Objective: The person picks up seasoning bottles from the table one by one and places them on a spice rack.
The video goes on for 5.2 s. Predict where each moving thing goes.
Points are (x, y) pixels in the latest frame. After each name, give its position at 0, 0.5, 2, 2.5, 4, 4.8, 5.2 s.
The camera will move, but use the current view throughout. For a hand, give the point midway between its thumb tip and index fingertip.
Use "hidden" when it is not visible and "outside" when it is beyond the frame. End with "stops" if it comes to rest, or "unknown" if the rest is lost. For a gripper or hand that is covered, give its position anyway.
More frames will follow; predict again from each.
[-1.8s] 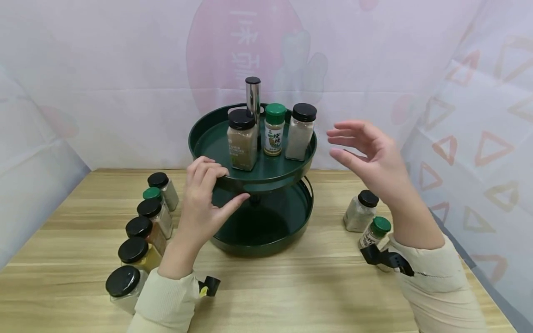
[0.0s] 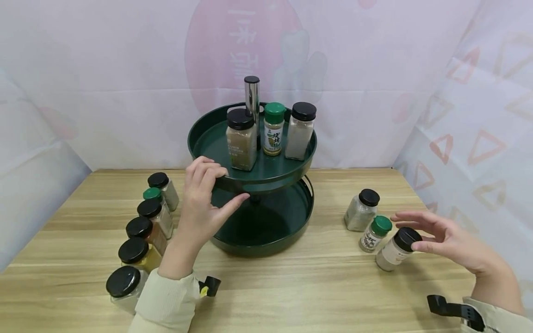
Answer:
round black-lidded seasoning bottle with pale label: (397, 250) (397, 250) (401, 246) (405, 239) (410, 214) (382, 193) (358, 177)
right hand: (397, 228) (394, 239) (395, 239) (397, 231) (403, 206) (372, 185) (352, 169)

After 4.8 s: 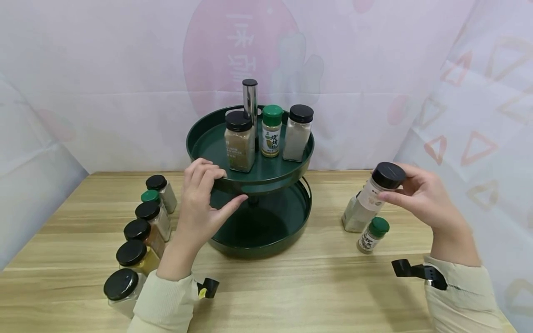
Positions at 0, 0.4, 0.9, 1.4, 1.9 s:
round black-lidded seasoning bottle with pale label: (377, 191) (357, 175) (343, 151) (331, 133) (299, 131)
right hand: (369, 186) (349, 170) (335, 144) (323, 125) (291, 122)

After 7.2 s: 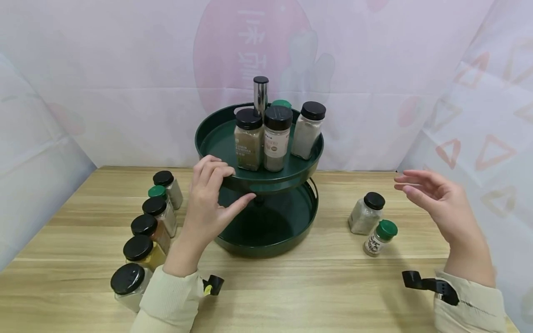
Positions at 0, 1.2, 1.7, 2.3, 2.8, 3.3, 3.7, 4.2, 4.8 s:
small green-lidded bottle with black-and-white label: (380, 238) (380, 238) (380, 238) (380, 237) (382, 234) (382, 231) (383, 228) (381, 223) (370, 211)
right hand: (395, 182) (383, 224) (376, 232) (372, 232) (374, 227) (374, 224) (375, 222) (373, 217) (364, 205)

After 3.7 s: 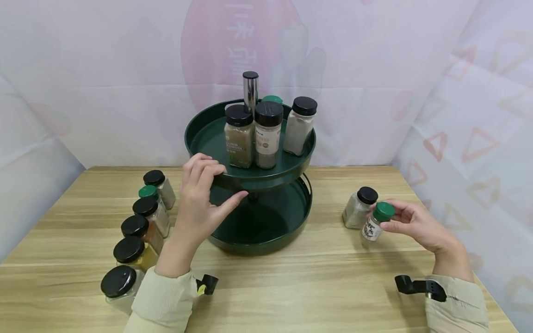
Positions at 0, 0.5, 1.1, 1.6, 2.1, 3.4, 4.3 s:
small green-lidded bottle with black-and-white label: (376, 222) (374, 218) (363, 206) (356, 188) (343, 161) (305, 131) (299, 142)
right hand: (368, 216) (367, 212) (357, 200) (348, 183) (337, 155) (298, 123) (292, 135)

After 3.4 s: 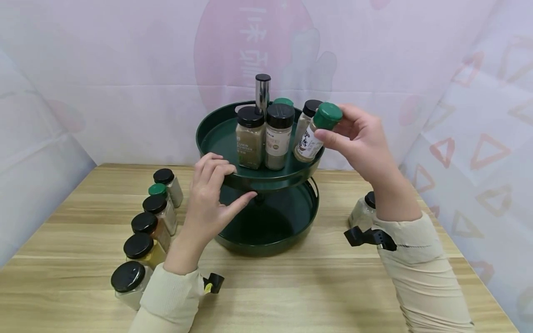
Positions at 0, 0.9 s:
small green-lidded bottle with black-and-white label: (316, 133) (310, 144)
right hand: (309, 126) (302, 137)

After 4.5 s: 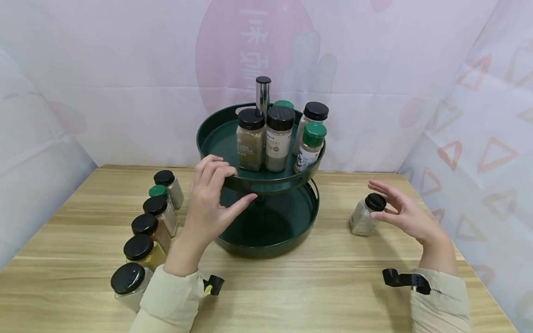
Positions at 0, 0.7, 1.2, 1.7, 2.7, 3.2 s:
right hand: (361, 196) (360, 205) stops

